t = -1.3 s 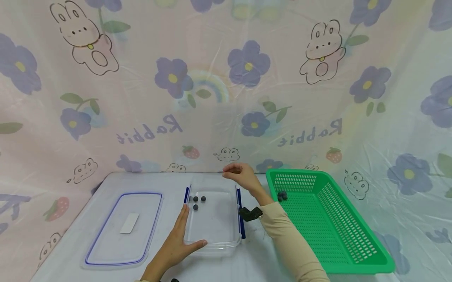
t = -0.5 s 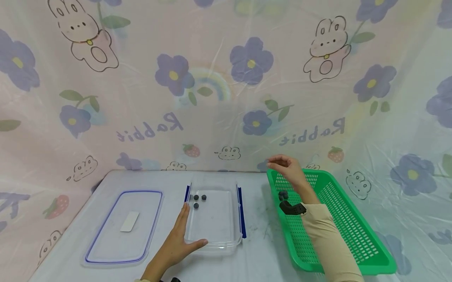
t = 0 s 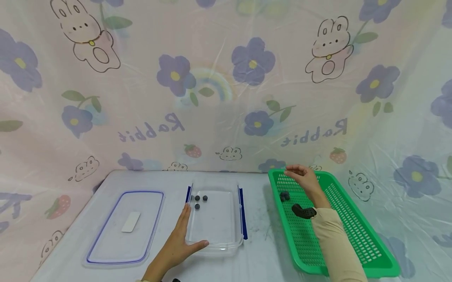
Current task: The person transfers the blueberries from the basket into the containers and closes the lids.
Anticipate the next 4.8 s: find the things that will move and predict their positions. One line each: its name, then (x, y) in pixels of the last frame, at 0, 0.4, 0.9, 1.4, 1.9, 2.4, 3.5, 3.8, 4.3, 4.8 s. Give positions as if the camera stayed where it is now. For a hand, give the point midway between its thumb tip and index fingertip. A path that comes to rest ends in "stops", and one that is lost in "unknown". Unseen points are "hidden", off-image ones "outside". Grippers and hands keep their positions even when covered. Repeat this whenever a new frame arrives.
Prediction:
dark blueberry: (287, 197) (287, 197) (287, 197) (287, 197) (287, 197) (286, 196) (287, 191) (289, 188) (290, 183) (287, 178)
right hand: (288, 171) (292, 182) (294, 192) (293, 197) (291, 199) (291, 199) (291, 191) (293, 189) (294, 183) (291, 179)

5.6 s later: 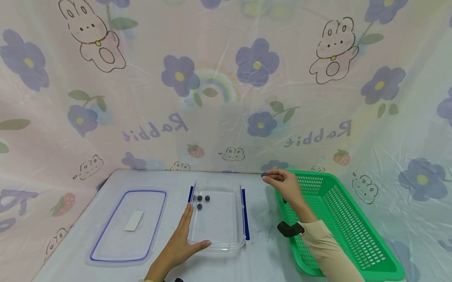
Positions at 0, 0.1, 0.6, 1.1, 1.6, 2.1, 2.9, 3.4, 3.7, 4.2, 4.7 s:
dark blueberry: (263, 175) (259, 175) (238, 172) (215, 176) (207, 182) (210, 189) (213, 195) stops
right hand: (267, 177) (263, 176) (241, 174) (218, 178) (209, 184) (212, 190) (215, 197) (215, 199) (215, 196) (216, 187) (214, 185)

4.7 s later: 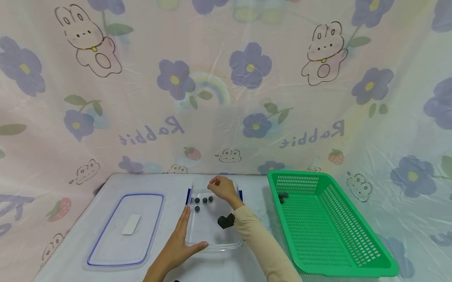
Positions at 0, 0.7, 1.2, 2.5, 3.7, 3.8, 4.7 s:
right hand: (211, 187) (217, 186) (232, 180) (290, 176) (287, 199) stops

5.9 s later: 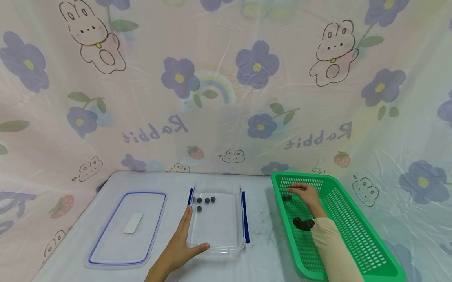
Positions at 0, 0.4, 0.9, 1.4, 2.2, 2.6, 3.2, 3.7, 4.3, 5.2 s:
dark blueberry: (288, 189) (291, 184) (287, 175) (271, 172) (235, 175) (217, 182) (207, 191) (206, 200) (208, 206) (211, 211)
right hand: (292, 188) (295, 182) (291, 176) (276, 173) (238, 177) (219, 183) (208, 192) (208, 200) (210, 208) (212, 207)

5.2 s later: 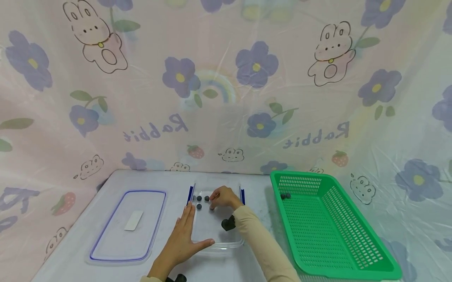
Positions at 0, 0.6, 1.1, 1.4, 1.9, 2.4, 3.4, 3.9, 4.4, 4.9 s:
right hand: (212, 205) (209, 198) (222, 188) (230, 184) (258, 176) (286, 173) (297, 189) (295, 195) (293, 197) (292, 198)

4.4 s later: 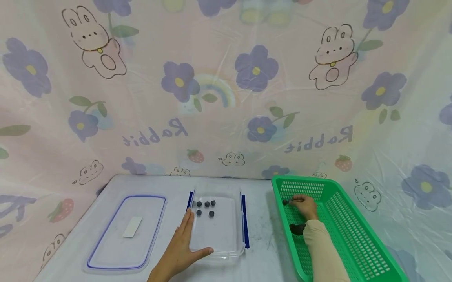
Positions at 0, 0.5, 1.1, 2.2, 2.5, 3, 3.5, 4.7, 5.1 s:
dark blueberry: (290, 202) (289, 203) (288, 202) (289, 184) (286, 181) (272, 175) (248, 172) (205, 193) (203, 200)
right hand: (295, 203) (294, 203) (294, 203) (294, 182) (291, 180) (276, 174) (251, 173) (207, 194) (205, 202)

